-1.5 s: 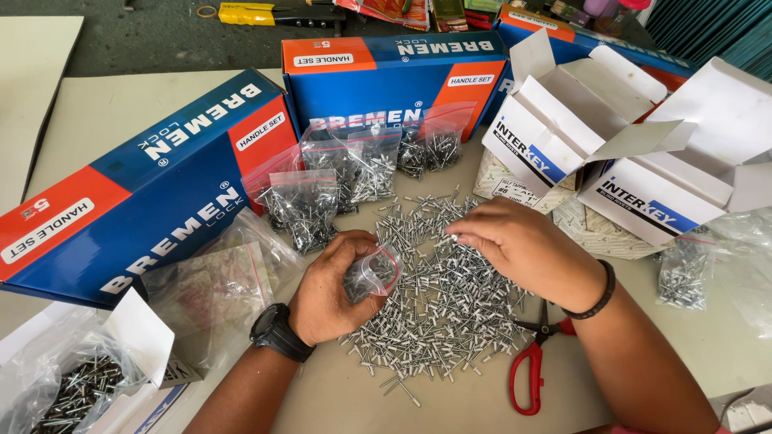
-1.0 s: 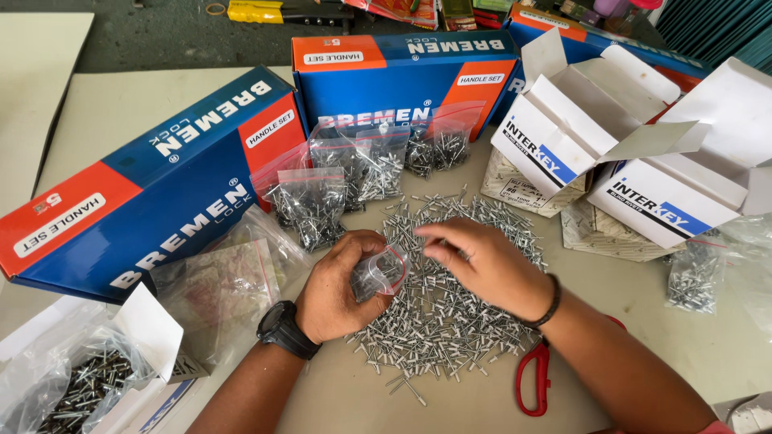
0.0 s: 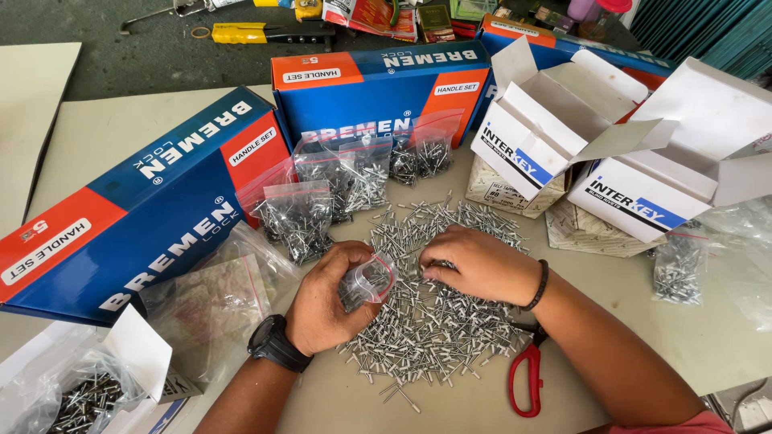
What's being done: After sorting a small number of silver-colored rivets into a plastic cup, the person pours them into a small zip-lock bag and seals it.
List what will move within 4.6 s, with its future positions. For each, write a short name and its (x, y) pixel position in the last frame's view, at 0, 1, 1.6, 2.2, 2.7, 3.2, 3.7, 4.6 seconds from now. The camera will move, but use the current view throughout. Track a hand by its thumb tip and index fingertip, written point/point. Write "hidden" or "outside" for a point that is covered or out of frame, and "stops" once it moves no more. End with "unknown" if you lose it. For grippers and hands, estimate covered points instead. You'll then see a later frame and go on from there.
right hand: (420, 268)/(417, 267) (444, 255)/(443, 249) (426, 240)/(417, 236) (423, 236)/(413, 212) (429, 250)/(422, 251) (431, 242)/(421, 238) (437, 246)/(431, 242) (415, 281)/(413, 255)

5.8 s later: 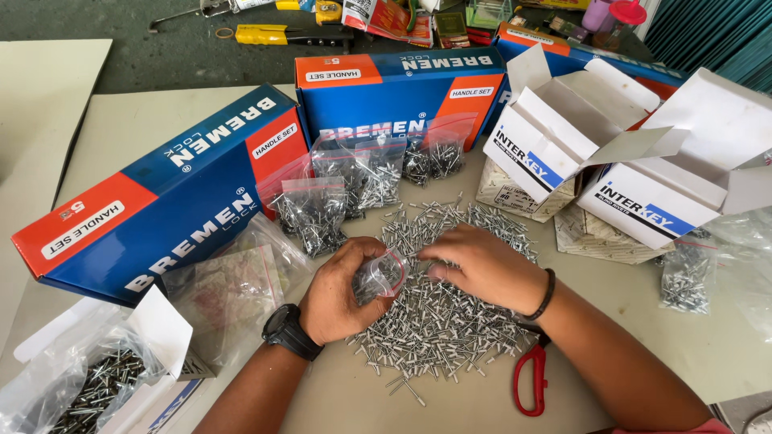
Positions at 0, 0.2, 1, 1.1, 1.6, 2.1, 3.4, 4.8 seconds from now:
pinch of silver rivets: hidden hidden hidden hidden (430, 253) (435, 249) (401, 257) hidden
right hand: (430, 268)/(420, 258) (426, 286)/(426, 280) (431, 258)/(423, 236) (426, 277)/(424, 267) (440, 250)/(429, 249) (443, 238)/(438, 231) (415, 265)/(406, 256) (425, 245)/(413, 224)

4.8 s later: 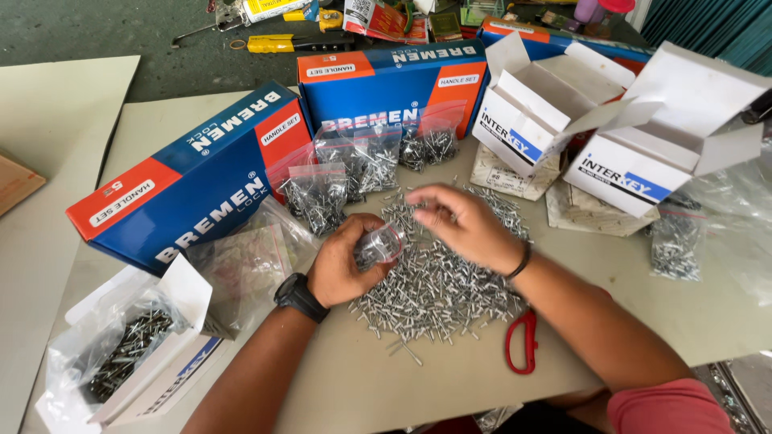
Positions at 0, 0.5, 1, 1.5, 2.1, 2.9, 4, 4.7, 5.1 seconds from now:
small zip-lock bag of rivets: (379, 246) (382, 246) (374, 246) (372, 246) (373, 246) (366, 244) (327, 234) (344, 237) (347, 234)
left hand: (393, 262)/(383, 229) (397, 265)/(384, 228) (393, 264)/(383, 233) (394, 265)/(382, 234) (391, 269)/(379, 234) (384, 260)/(373, 238) (334, 218)/(327, 200) (356, 229)/(331, 201) (358, 235)/(329, 241)
right hand: (417, 212)/(406, 195) (492, 263)/(490, 258) (496, 239)/(494, 231) (397, 242)/(391, 231) (467, 276)/(462, 270) (465, 240)/(459, 238) (522, 352)/(525, 339) (558, 337)/(556, 333) (555, 336)/(554, 333)

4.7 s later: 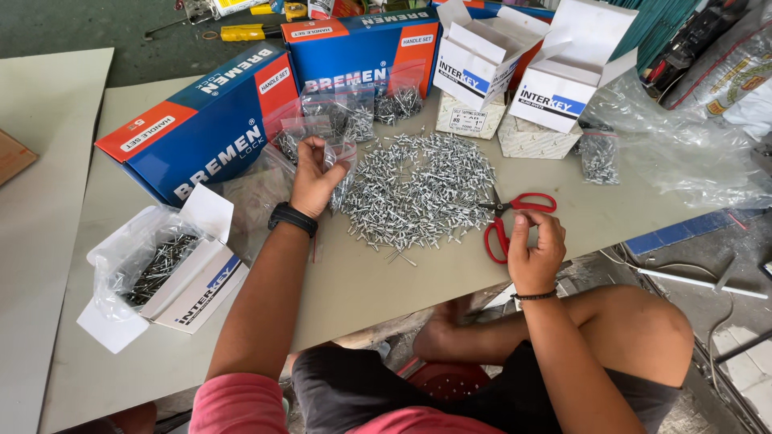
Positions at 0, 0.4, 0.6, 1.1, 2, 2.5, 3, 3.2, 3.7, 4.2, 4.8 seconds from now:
small zip-lock bag of rivets: (339, 172) (344, 161) (331, 161) (330, 146) (342, 145) (347, 153) stops
left hand: (349, 164)/(325, 142) (354, 162)/(329, 168) (342, 153)/(338, 157) (311, 137)/(317, 141) (361, 150)/(329, 128) (356, 147)/(325, 122) (358, 148)/(337, 129) (358, 147)/(334, 128) (356, 150)/(330, 134) stops
right hand: (521, 214)/(520, 213) (519, 215)/(518, 215) (509, 216)/(512, 215) (506, 217)/(510, 205) (364, 136)/(360, 136) (364, 135)/(358, 136) (361, 139)/(356, 139) stops

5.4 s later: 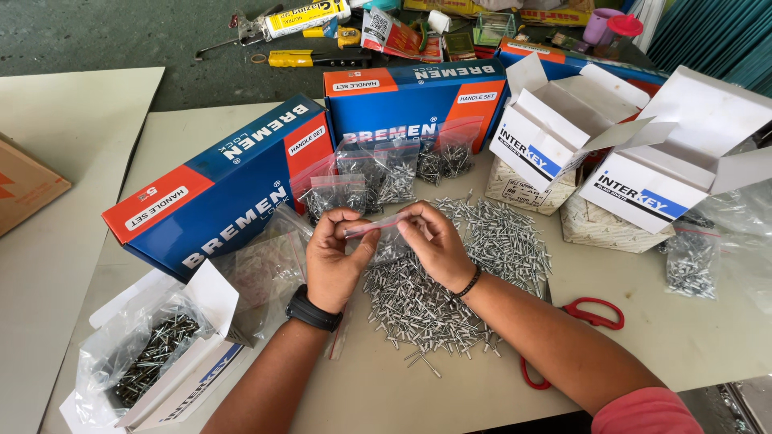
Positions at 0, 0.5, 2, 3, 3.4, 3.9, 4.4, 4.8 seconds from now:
left hand: (379, 233)/(359, 216) (383, 235)/(361, 216) (377, 230)/(375, 227) (351, 215)/(365, 205) (372, 226)/(377, 219) (376, 232)/(371, 227) (389, 240)/(381, 220) (373, 229)/(353, 201)
right hand: (402, 224)/(395, 221) (390, 232)/(386, 226) (394, 219)/(384, 213) (413, 207)/(398, 208) (381, 237)/(379, 220) (382, 232)/(372, 223) (375, 248)/(376, 210) (397, 228)/(389, 217)

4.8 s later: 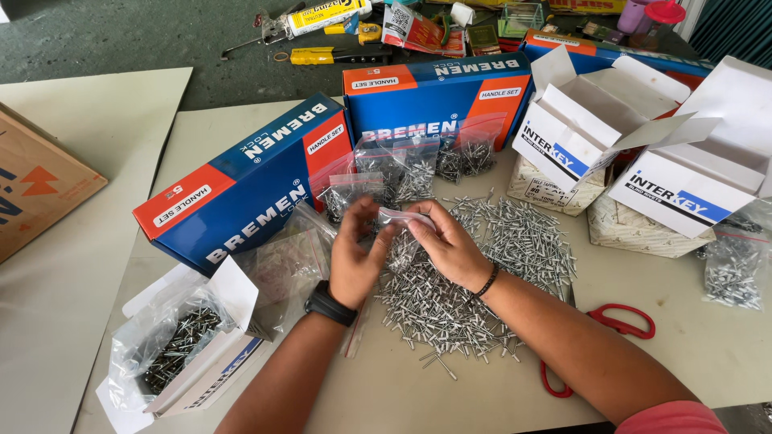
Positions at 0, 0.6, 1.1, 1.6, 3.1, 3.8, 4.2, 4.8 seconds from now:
left hand: (391, 229)/(371, 200) (378, 220)/(380, 216) (376, 218)/(378, 210) (372, 216)/(376, 212) (367, 216)/(370, 214) (368, 217)/(368, 215) (392, 227)/(378, 219) (397, 234)/(381, 221)

